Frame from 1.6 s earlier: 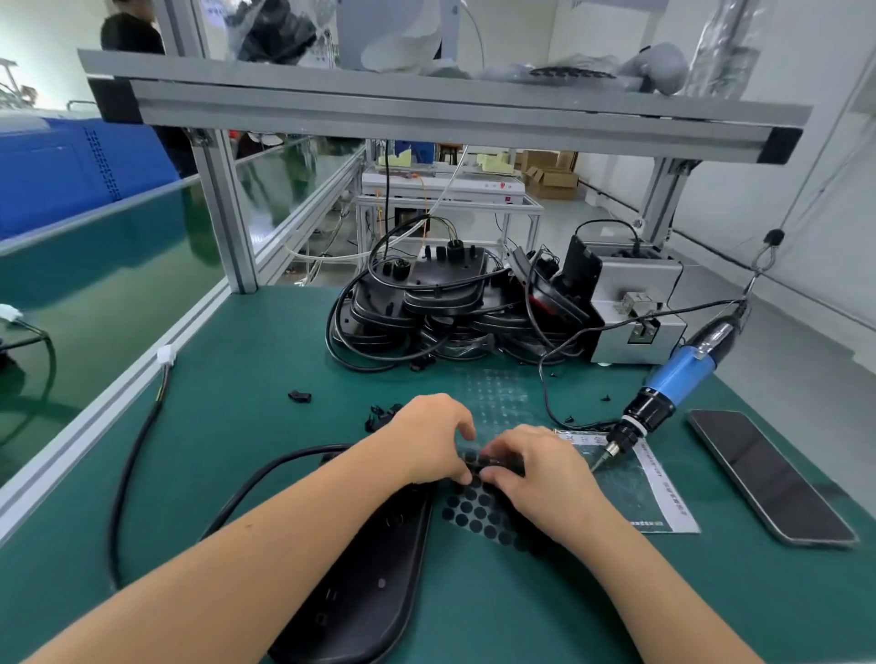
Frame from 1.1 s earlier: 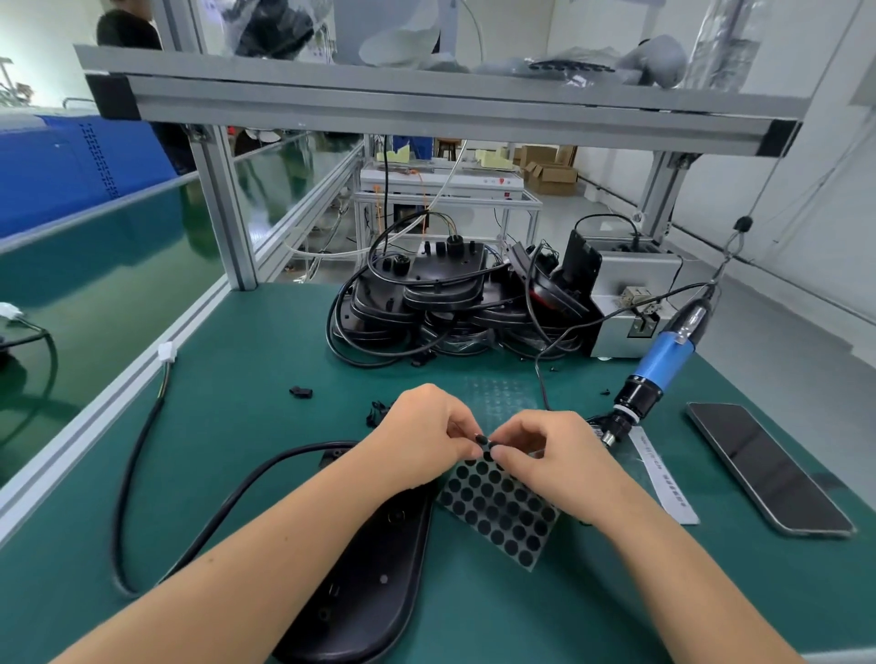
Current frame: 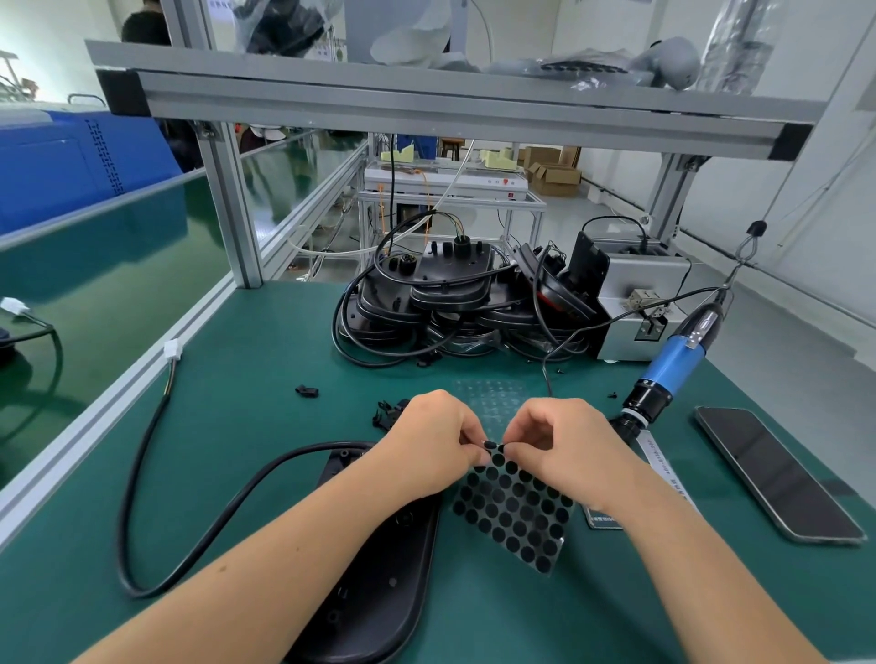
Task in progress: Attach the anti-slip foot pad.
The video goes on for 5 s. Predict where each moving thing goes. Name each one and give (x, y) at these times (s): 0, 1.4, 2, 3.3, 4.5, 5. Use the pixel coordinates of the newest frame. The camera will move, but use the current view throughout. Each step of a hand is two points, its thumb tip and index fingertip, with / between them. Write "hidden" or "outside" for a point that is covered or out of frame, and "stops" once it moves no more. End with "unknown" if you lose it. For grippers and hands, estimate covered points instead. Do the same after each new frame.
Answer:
black oval housing with cable: (376, 561) (365, 553) (364, 555) (365, 551) (321, 604) (401, 570)
clear sheet of black round pads: (506, 486) (498, 460) stops
small black round foot pad: (494, 448) (407, 507) (405, 511) hidden hidden hidden
left hand: (492, 446)/(489, 441) (387, 413)/(379, 424) (386, 412)/(378, 433) (224, 404)/(234, 411) (356, 272)/(372, 244) (351, 389)/(324, 397)
right hand: (504, 446)/(507, 447) (401, 504)/(398, 511) (403, 513)/(400, 521) (404, 486)/(441, 489) (268, 586)/(309, 521) (475, 482)/(472, 524)

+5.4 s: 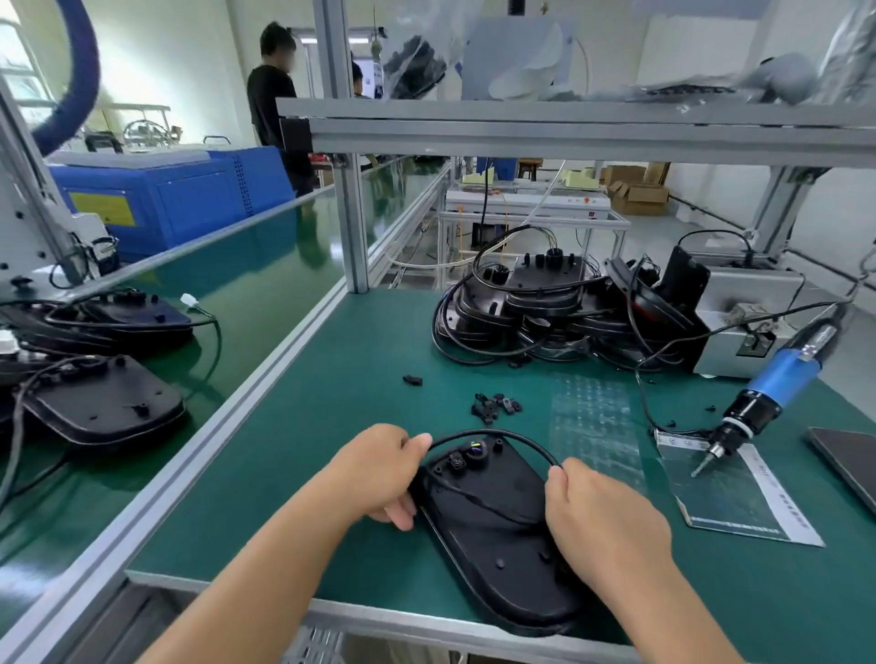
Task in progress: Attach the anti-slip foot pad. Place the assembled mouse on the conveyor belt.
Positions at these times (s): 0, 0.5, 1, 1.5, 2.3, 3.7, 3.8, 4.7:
black oval housing with cable: (502, 530) (398, 415) (227, 358) (79, 332) (150, 350) stops
left hand: (422, 432)/(406, 471) (376, 382)/(363, 363) (168, 343)/(99, 334) (113, 314)/(32, 300) (253, 329)/(259, 288) (510, 257)/(495, 285) (535, 257)/(512, 287) (544, 275)/(534, 293)
right hand: (562, 454)/(566, 497) (427, 372)/(416, 391) (303, 377)/(305, 382) (313, 387)/(299, 398) (483, 369)/(467, 370) (557, 372)/(542, 365) (561, 373)/(545, 366) (565, 370)/(549, 363)

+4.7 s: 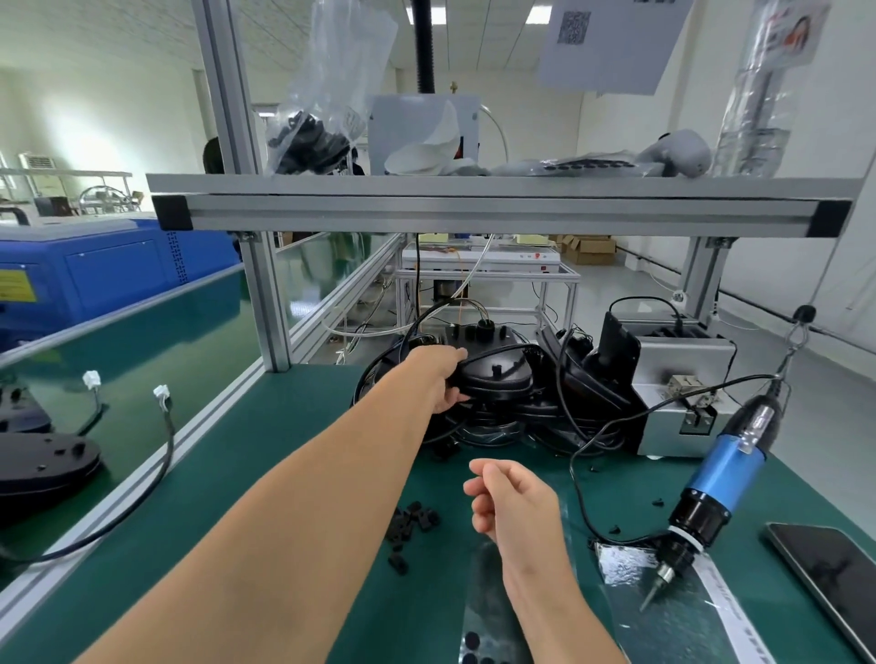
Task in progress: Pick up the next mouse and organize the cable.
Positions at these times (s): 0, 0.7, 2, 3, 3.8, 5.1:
black oval housing with cable: (490, 363) (427, 412) outside (438, 650) outside outside
left hand: (467, 353)/(460, 372) (396, 411)/(384, 437) (305, 271)/(299, 308) (157, 339)/(163, 356) (280, 463)/(291, 451) (372, 527)/(389, 518)
right hand: (486, 475)/(465, 469) (548, 397)/(509, 409) (214, 355)/(193, 379) (116, 478)/(141, 502) (383, 558)/(394, 566) (432, 512)/(424, 509)

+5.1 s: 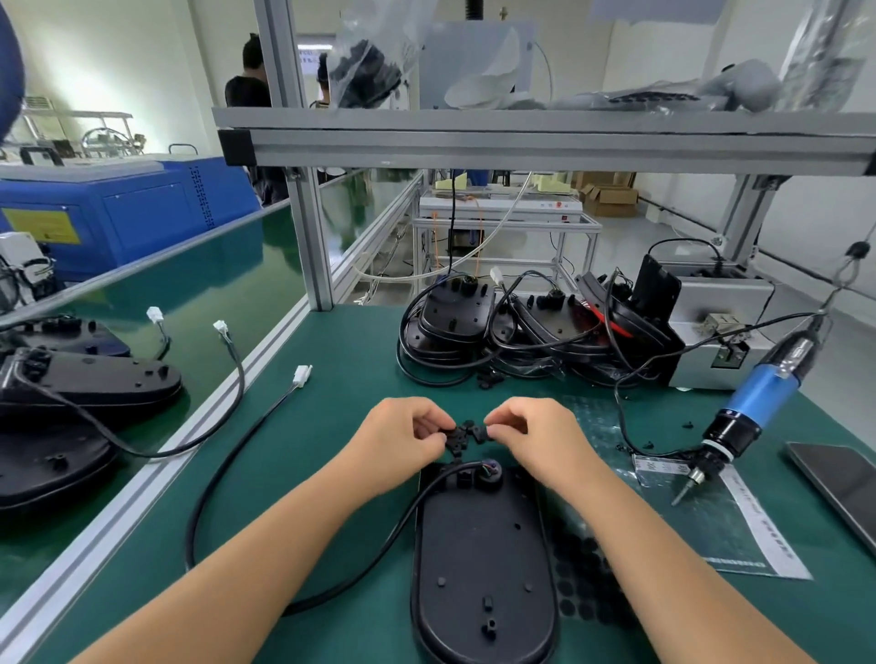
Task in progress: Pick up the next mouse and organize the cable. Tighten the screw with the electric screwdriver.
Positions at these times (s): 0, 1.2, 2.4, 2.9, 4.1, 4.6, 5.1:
black oval housing with cable: (483, 561) (483, 561) (502, 593) (500, 578) stops
blue and black electric screwdriver: (761, 396) (761, 396) (761, 396) (761, 396) (778, 361) (731, 342) (693, 335)
small black cable clamp: (453, 435) (462, 465) (463, 478) (464, 484) hidden hidden hidden
tiny black screw: hidden hidden hidden hidden (616, 441) (555, 460) (524, 460)
left hand: (440, 434)/(455, 427) (452, 469)/(465, 426) (459, 473)/(459, 477) (471, 434)/(473, 439) (604, 441)/(616, 440) (548, 470)/(553, 466) (524, 469)/(528, 459)
right hand: (490, 424)/(483, 423) (474, 461)/(466, 453) (468, 463)/(464, 469) (517, 417)/(510, 424) (769, 349)/(723, 358) (717, 334)/(673, 347) (675, 328)/(636, 336)

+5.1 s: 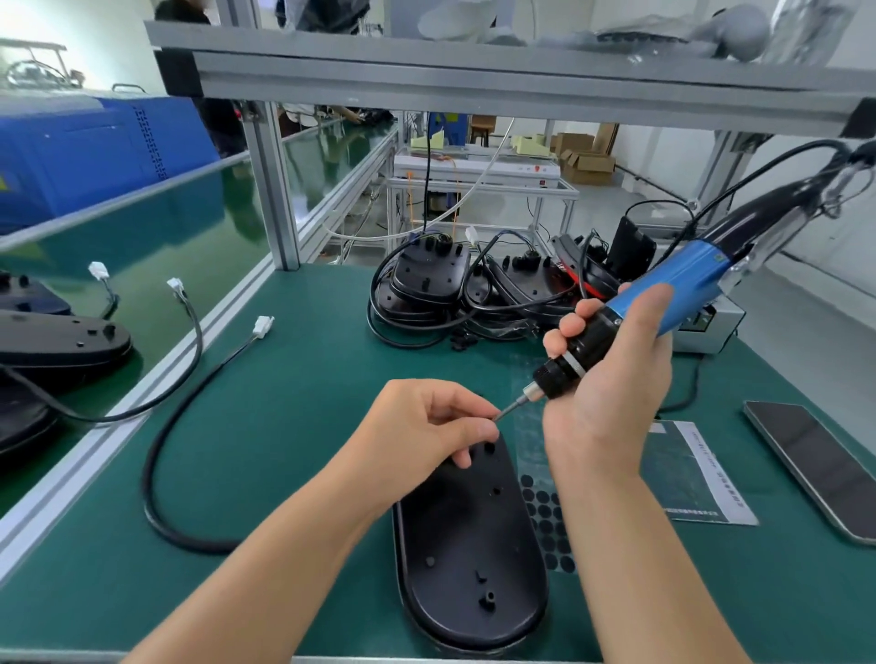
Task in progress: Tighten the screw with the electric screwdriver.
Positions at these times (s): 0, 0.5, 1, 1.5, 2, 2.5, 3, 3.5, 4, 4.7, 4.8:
blue and black electric screwdriver: (671, 289) (619, 258) (537, 236) (453, 238) (398, 239) (377, 248) (329, 225) (334, 228) (328, 223) (650, 300) (683, 310)
tiny black screw: (495, 418) (489, 412) (456, 414) (431, 415) (422, 413) (421, 417) hidden hidden hidden hidden hidden
left hand: (494, 426)/(499, 416) (481, 417)/(498, 401) (445, 425)/(442, 432) (435, 423)/(435, 431) (434, 421)/(425, 438) (436, 423)/(427, 438) (432, 424)/(424, 441) (433, 423)/(423, 443) (428, 423)/(424, 440) (406, 412)/(406, 427) (408, 410)/(409, 423)
right hand: (653, 281)/(612, 291) (652, 267)/(574, 270) (559, 221)/(531, 227) (548, 235)/(462, 244) (532, 254)/(434, 233) (509, 252)/(411, 250) (489, 242)/(398, 279) (473, 244)/(396, 292) (478, 250)/(401, 307) (702, 257)/(648, 295) (730, 271)/(673, 305)

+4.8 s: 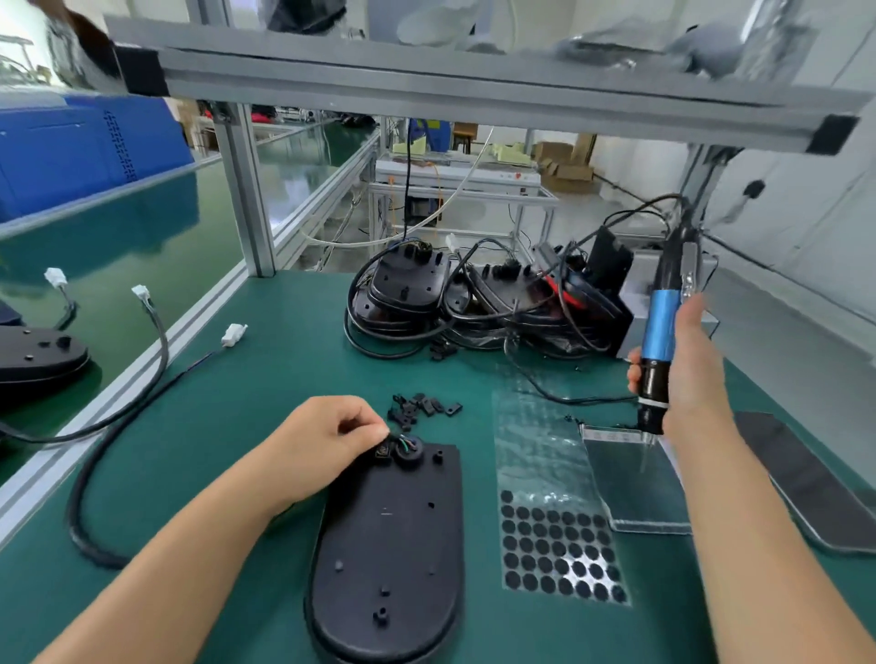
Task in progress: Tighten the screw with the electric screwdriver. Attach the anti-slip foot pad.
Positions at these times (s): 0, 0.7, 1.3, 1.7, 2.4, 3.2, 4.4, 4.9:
black oval housing with cable: (387, 548) (387, 548) (387, 548) (387, 548) (387, 548) (387, 548) (363, 551) (362, 550)
clear sheet of black round pads: (552, 490) (552, 482) (557, 486) (550, 479) (550, 474) (547, 476) (510, 440) (510, 440)
blue and black electric screwdriver: (662, 326) (749, 368) (749, 368) (749, 368) (749, 368) (749, 368) hidden hidden
small black round foot pad: hidden hidden (526, 436) (525, 437) (522, 434) (534, 425) (435, 502) (432, 503)
left hand: (384, 426)/(385, 439) (540, 528)/(514, 461) (530, 455)/(526, 453) (523, 450)/(521, 452) (525, 452)/(520, 449) (527, 469)/(514, 434) (372, 412)/(392, 413) (372, 412)/(392, 414)
right hand: (706, 284)/(651, 316) (607, 371)/(599, 359) (522, 443)/(523, 432) (519, 445)/(525, 439) (522, 431)/(530, 431) (536, 427)/(538, 432) (433, 501)/(426, 510) (433, 502)/(431, 512)

